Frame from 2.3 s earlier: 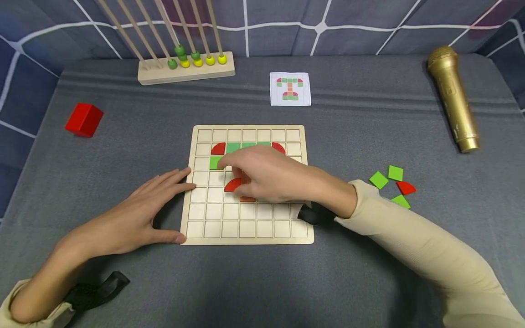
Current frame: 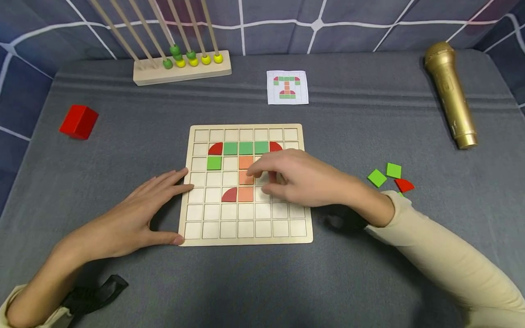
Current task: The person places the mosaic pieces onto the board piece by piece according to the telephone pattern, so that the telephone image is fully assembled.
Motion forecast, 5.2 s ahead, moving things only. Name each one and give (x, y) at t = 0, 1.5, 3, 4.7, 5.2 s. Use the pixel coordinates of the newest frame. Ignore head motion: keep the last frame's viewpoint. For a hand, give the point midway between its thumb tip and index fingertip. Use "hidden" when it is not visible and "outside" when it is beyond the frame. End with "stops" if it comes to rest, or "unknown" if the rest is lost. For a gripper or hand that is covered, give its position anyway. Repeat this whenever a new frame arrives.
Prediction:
red quarter-circle tile: (404, 185) (399, 187) (383, 184) (261, 194) (261, 195)
right hand: (255, 185) (399, 187) (381, 183) (252, 192) (262, 191)

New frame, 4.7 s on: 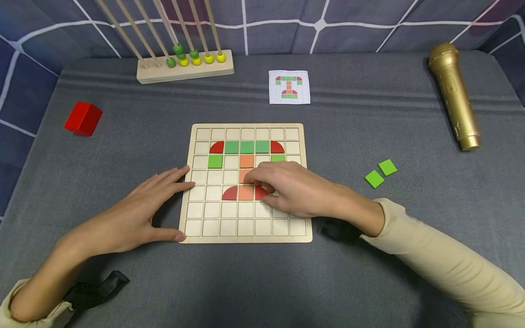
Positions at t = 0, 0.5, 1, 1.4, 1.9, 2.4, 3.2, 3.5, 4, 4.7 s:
green square tile: (374, 179) (374, 179) (374, 179) (374, 179) (374, 179) (368, 183) (293, 184) (247, 199) (225, 209) (229, 210)
right hand: (253, 191) (262, 190) (309, 184) (359, 182) (373, 181) (365, 184) (291, 188) (247, 203) (225, 211) (235, 207)

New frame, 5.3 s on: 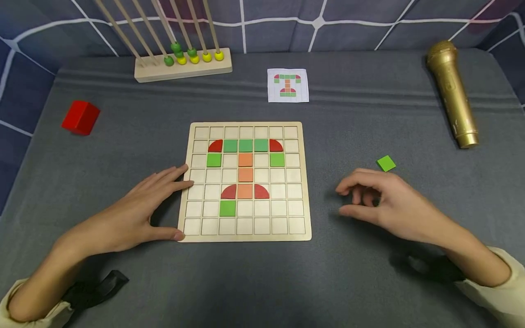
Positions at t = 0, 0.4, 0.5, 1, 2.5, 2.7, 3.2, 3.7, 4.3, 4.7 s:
green square tile: (390, 207) (391, 206) (391, 207) (382, 202) (261, 207) (248, 209) stops
right hand: (339, 208) (389, 207) (390, 209) (380, 204) (259, 208) (246, 211) (243, 210) (239, 210) (286, 186) (361, 163)

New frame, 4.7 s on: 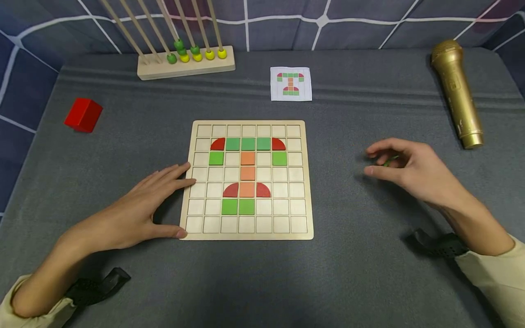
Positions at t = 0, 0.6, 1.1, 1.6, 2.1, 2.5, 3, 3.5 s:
green square tile: (390, 163) (384, 167) (381, 170) (364, 175) (309, 193) (269, 203) (263, 207) hidden
right hand: (365, 162) (384, 163) (380, 172) (363, 179) (305, 198) (263, 207) (256, 213) unknown

